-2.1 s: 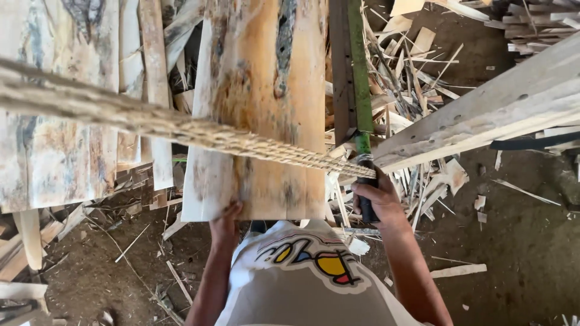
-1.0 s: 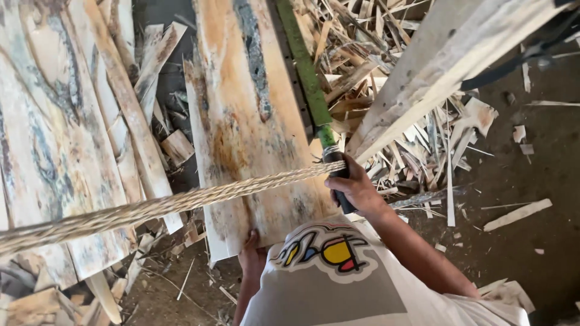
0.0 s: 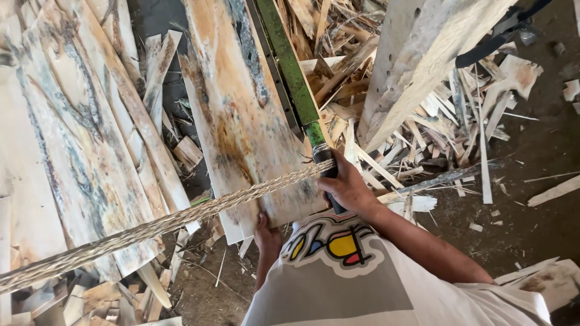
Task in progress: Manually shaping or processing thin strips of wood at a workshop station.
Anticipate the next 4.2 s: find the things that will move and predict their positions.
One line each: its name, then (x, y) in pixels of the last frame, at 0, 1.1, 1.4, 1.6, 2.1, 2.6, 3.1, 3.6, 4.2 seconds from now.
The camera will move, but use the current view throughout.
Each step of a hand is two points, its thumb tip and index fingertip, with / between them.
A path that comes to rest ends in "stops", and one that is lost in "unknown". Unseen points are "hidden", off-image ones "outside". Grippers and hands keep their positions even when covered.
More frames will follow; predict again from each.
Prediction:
green cutter lever with black handle: (297, 91) (299, 91) (289, 85) (291, 87) (299, 97) (301, 96) (310, 108) (299, 95) (299, 95)
wide stained wood veneer sheets: (246, 122) (255, 114) (246, 109) (244, 100) (241, 93) (244, 98) (251, 103) (243, 93) (243, 93)
narrow tan veneer strip: hidden hidden hidden hidden (299, 71) (299, 71) (299, 71) (299, 71) (330, 73)
left hand: (260, 214)/(263, 209) (265, 211)/(267, 206) (264, 208)/(265, 204) (261, 187)/(260, 181) (254, 164)/(252, 160) (255, 167)/(253, 164) (260, 166)/(260, 162) (250, 185)/(255, 180) (272, 213)/(275, 207)
right hand: (318, 183)/(317, 157) (328, 185)/(337, 157) (318, 184)/(326, 155) (319, 186)/(328, 156) (325, 191)/(336, 157) (328, 192)/(340, 157) (337, 193)/(350, 166) (340, 179)/(336, 164) (346, 126)/(348, 127)

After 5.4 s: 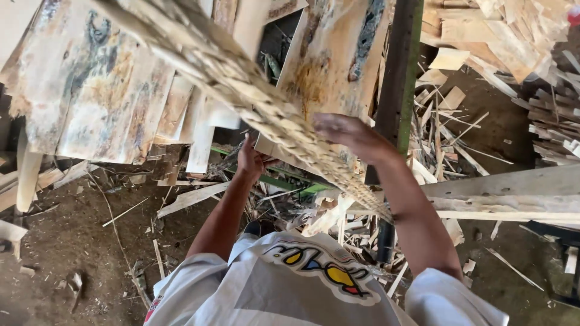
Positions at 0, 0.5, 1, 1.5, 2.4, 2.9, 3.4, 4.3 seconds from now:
green cutter lever with black handle: (399, 113) (399, 125) (404, 123) (398, 121) (406, 118) (421, 121) (399, 127) (402, 131)
wide stained wood veneer sheets: (331, 72) (329, 83) (329, 97) (322, 99) (324, 96) (319, 93) (345, 103) (353, 81)
left hand: (248, 134)/(266, 137) (275, 131)/(277, 125) (262, 157)/(264, 147) (250, 163)/(251, 160) (236, 150)/(234, 144) (232, 151)/(227, 145) (259, 160)/(256, 148) (282, 127)/(280, 117)
right hand: (326, 132)/(319, 117) (399, 216)/(387, 204) (377, 215)/(378, 197) (368, 208)/(373, 191) (359, 204)/(365, 186) (366, 206)/(372, 186) (351, 211)/(361, 195) (350, 208)/(370, 191)

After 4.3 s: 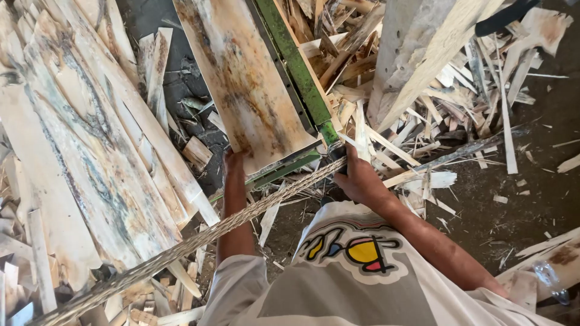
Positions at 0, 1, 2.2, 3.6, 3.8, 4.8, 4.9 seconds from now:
green cutter lever with black handle: (304, 81) (295, 85) (295, 85) (319, 74) (304, 94) (295, 100) (292, 100)
wide stained wood veneer sheets: (245, 72) (245, 101) (262, 90) (263, 100) (266, 108) (277, 113) (275, 116)
pale veneer strip with gray stain: (304, 59) (310, 67) (281, 1) (144, 177) stops
left hand: (251, 146)/(245, 138) (251, 181)/(248, 175) (283, 174)/(280, 168) (285, 173)/(280, 163) (288, 176)/(269, 162) (296, 187)/(277, 175) (295, 187)/(275, 174)
right hand: (338, 175)/(348, 142) (338, 135)/(348, 122) (317, 58)/(316, 44) (383, 137)/(369, 135) (355, 171)/(352, 148) (344, 181)/(344, 158) (342, 180)/(341, 154)

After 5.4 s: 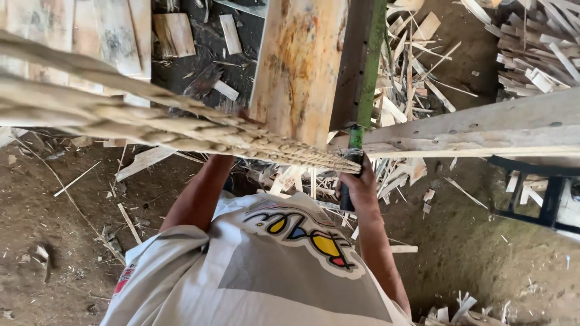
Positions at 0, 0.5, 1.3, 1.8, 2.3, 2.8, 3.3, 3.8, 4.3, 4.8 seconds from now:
green cutter lever with black handle: (364, 83) (362, 86) (341, 96) (367, 88) (366, 81) (374, 82) (367, 92) (369, 95) (368, 94) (361, 98)
wide stained wood veneer sheets: (297, 68) (300, 74) (301, 63) (283, 50) (288, 38) (322, 49) (303, 68) (307, 90) (317, 81) (316, 74)
left hand: (265, 131)/(256, 111) (266, 132)/(250, 112) (270, 107)/(269, 98) (276, 123)/(260, 91) (299, 108)/(293, 89) (280, 84)/(281, 75) (263, 126)/(264, 125) (269, 158)/(263, 138) (288, 138)/(288, 129) (296, 107)/(295, 84)
right hand: (342, 174)/(348, 156) (335, 172)/(342, 156) (315, 182)/(319, 173) (337, 166)/(342, 166) (332, 167)/(338, 162) (337, 171)/(341, 169) (333, 172)/(339, 165) (339, 180)/(346, 161) (336, 182)/(349, 157) (330, 177)/(341, 156)

